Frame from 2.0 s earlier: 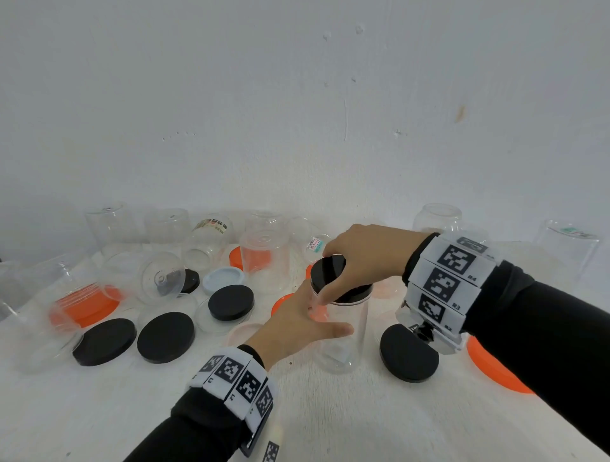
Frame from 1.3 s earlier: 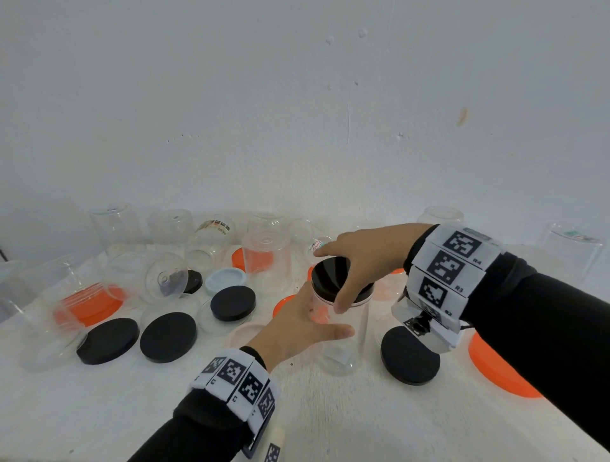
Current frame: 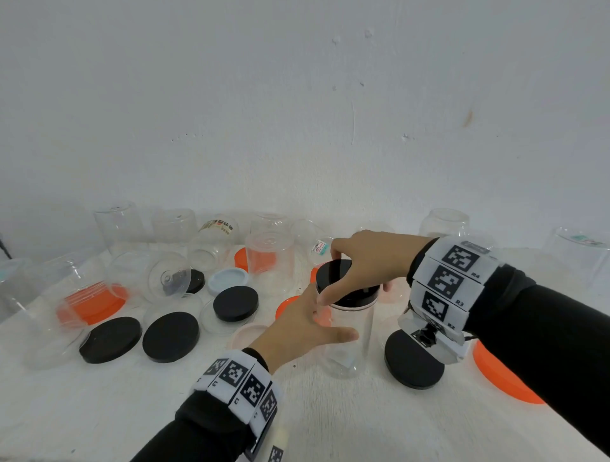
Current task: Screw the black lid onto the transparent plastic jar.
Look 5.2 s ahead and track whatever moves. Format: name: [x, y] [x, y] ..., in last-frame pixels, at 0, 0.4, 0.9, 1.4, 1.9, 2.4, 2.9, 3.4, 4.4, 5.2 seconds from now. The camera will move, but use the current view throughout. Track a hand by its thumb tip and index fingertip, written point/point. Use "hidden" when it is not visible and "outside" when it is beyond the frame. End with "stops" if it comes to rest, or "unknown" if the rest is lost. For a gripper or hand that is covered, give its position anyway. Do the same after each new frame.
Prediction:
right hand: [317, 301]/[335, 267] [329, 310]/[326, 272] [348, 310]/[317, 263] [333, 306]/[319, 260] [316, 297]/[334, 267] [315, 297]/[335, 268] [315, 297]/[322, 267] [317, 301]/[321, 268] [333, 309]/[316, 270] [335, 310]/[318, 259]

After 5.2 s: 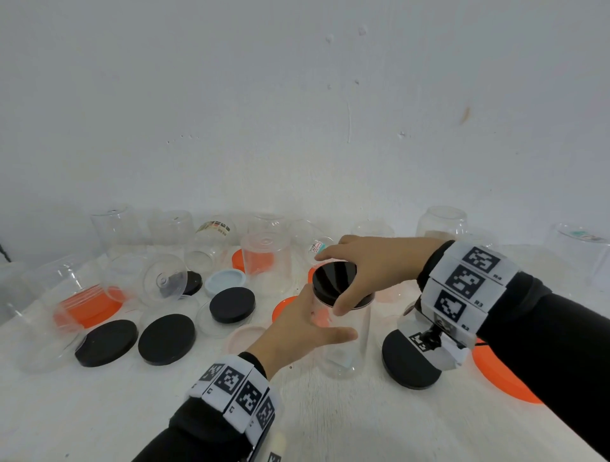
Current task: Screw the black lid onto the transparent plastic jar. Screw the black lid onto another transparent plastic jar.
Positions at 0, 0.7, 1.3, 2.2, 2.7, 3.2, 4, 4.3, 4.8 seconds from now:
tall clear plastic jar: [342, 339] [342, 339] [342, 340] [341, 339] [341, 339] [341, 338] [343, 338] [369, 333] [550, 181]
black screw lid: [343, 285] [342, 286] [342, 285] [341, 286] [342, 286] [342, 287] [341, 287] [377, 284] outside
black screw lid: [411, 359] [411, 359] [411, 359] [411, 359] [411, 359] [411, 359] [411, 359] [411, 359] [449, 366]
left hand: [358, 333]/[333, 275] [357, 331]/[330, 274] [358, 332]/[332, 274] [358, 331]/[330, 274] [359, 332]/[330, 275] [359, 332]/[331, 275] [357, 332]/[332, 275] [373, 343]/[355, 278] [449, 386]/[457, 337]
right hand: [328, 311]/[312, 259] [327, 310]/[302, 275] [317, 306]/[311, 269] [323, 305]/[312, 268] [325, 303]/[311, 268] [324, 306]/[306, 271] [320, 299]/[312, 266] [352, 301]/[344, 259] [580, 164]/[589, 104]

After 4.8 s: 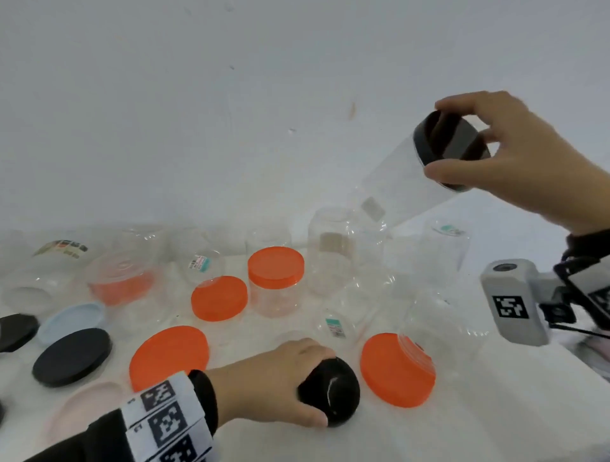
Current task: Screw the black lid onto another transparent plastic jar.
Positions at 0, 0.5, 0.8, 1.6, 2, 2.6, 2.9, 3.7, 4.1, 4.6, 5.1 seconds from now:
tall clear plastic jar: [405, 186] [433, 185] [447, 213] [420, 224] [425, 233] stops
black screw lid: [451, 150] [452, 167] [465, 196] [428, 201] [432, 205] stops
tall clear jar with teal sticker: [442, 255] [442, 255] [442, 255] [442, 255] [442, 255] [447, 218] [412, 205] [237, 338] [217, 370] [236, 377] [236, 391]
black screw lid: [330, 391] [334, 382] [329, 376] [328, 370] [331, 368] [315, 333] [268, 309] [143, 284] [154, 283] [176, 308] [203, 336]
left hand: [329, 415]/[341, 351] [330, 405]/[349, 376] [320, 403]/[341, 356] [313, 366]/[339, 350] [333, 375]/[349, 346] [330, 356]/[326, 302] [290, 330]/[274, 289] [137, 276]/[138, 262] [150, 278]/[146, 254] [179, 314]/[167, 267] [223, 366]/[204, 281]
right hand: [427, 168]/[433, 104] [441, 184]/[449, 146] [456, 212]/[459, 178] [430, 206]/[443, 212] [426, 243]/[431, 213] [464, 235]/[454, 186] [426, 220]/[447, 175] [273, 375]/[263, 361] [241, 444]/[238, 367] [231, 431]/[234, 325] [226, 428]/[225, 317]

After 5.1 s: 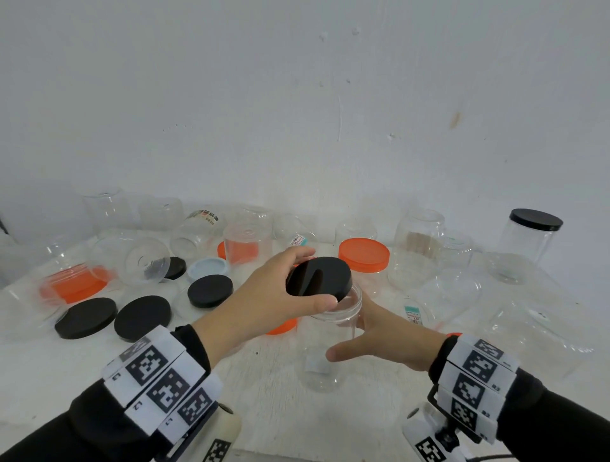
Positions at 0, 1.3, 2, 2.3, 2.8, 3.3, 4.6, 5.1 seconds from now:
tall clear jar with teal sticker: [329, 335] [324, 343] stops
black screw lid: [319, 280] [329, 289] [328, 290] [330, 291] stops
left hand: [335, 300]/[319, 244] [339, 335]/[316, 260] [348, 339]/[325, 276] [347, 339]/[325, 279] [344, 338]/[325, 281] [343, 336]/[322, 282] stops
right hand: [322, 356]/[324, 279] [343, 320]/[337, 247] [329, 322]/[300, 276] [333, 326]/[297, 277] [306, 321]/[314, 279] [302, 318]/[316, 282] [304, 319]/[310, 281] [297, 315]/[317, 280]

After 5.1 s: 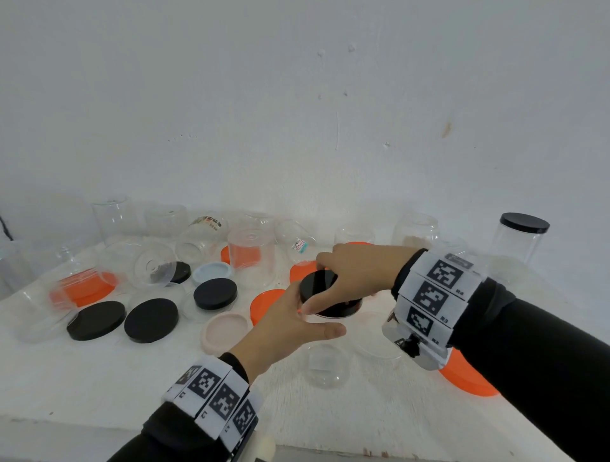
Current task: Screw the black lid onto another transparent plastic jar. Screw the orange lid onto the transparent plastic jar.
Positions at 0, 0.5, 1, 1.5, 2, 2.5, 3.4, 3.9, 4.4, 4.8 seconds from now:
tall clear jar with teal sticker: [327, 344] [327, 344] [327, 344] [328, 344] [327, 344] [328, 344] [329, 346] [330, 339] [405, 266] [524, 251]
black screw lid: [331, 293] [331, 293] [331, 293] [331, 294] [331, 293] [330, 294] [329, 296] [337, 295] [441, 228] [560, 229]
left hand: [342, 330]/[324, 280] [343, 331]/[325, 282] [346, 333]/[325, 283] [345, 332]/[325, 285] [346, 331]/[325, 283] [345, 331]/[326, 283] [347, 329]/[329, 279] [285, 323]/[277, 291] [287, 326]/[282, 291] [291, 329]/[283, 288]
right hand: [301, 312]/[319, 280] [301, 310]/[313, 280] [301, 315]/[305, 283] [306, 317]/[307, 279] [302, 313]/[312, 279] [299, 311]/[310, 279] [308, 312]/[300, 274] [319, 315]/[315, 270] [422, 252]/[416, 193] [538, 249]/[548, 203]

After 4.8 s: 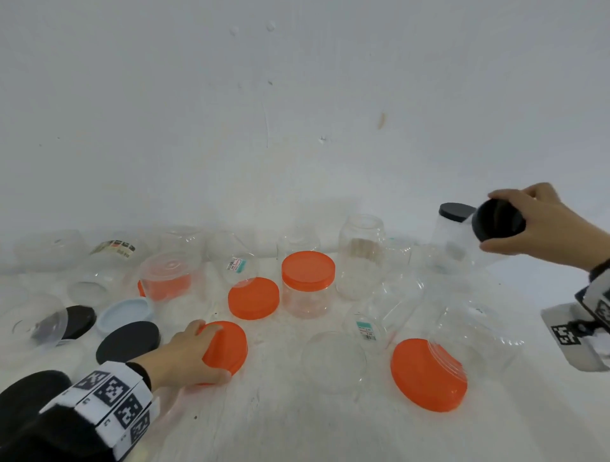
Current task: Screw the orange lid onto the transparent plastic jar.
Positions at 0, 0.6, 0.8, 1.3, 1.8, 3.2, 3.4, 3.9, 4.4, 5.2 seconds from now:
tall clear jar with teal sticker: [467, 246] [482, 272] [481, 271] hidden hidden hidden [444, 269] stops
black screw lid: [498, 223] [493, 240] [485, 236] hidden hidden hidden [452, 240] stops
orange screw lid: [219, 351] [220, 350] [220, 349] [222, 348] [222, 346] [189, 327] [169, 313] [163, 309] [183, 309] [221, 324]
short clear plastic jar: [397, 256] [397, 256] [397, 256] [397, 256] [396, 252] [290, 217] [252, 268] [229, 318] [235, 334] [229, 359]
left hand: [234, 374]/[221, 320] [237, 373]/[221, 317] [237, 371]/[220, 316] [238, 370]/[221, 313] [235, 364]/[222, 309] [207, 351]/[188, 292] [175, 322]/[166, 279] [165, 309]/[156, 276] [195, 324]/[179, 275] [240, 346]/[210, 283]
right hand: [482, 248]/[486, 198] [479, 250]/[482, 232] [470, 250]/[481, 239] [394, 235]/[395, 213] [387, 262]/[376, 231] [288, 245]/[295, 183] [254, 299]/[259, 234] [215, 350]/[245, 294] [226, 375]/[251, 312] [222, 377]/[242, 311]

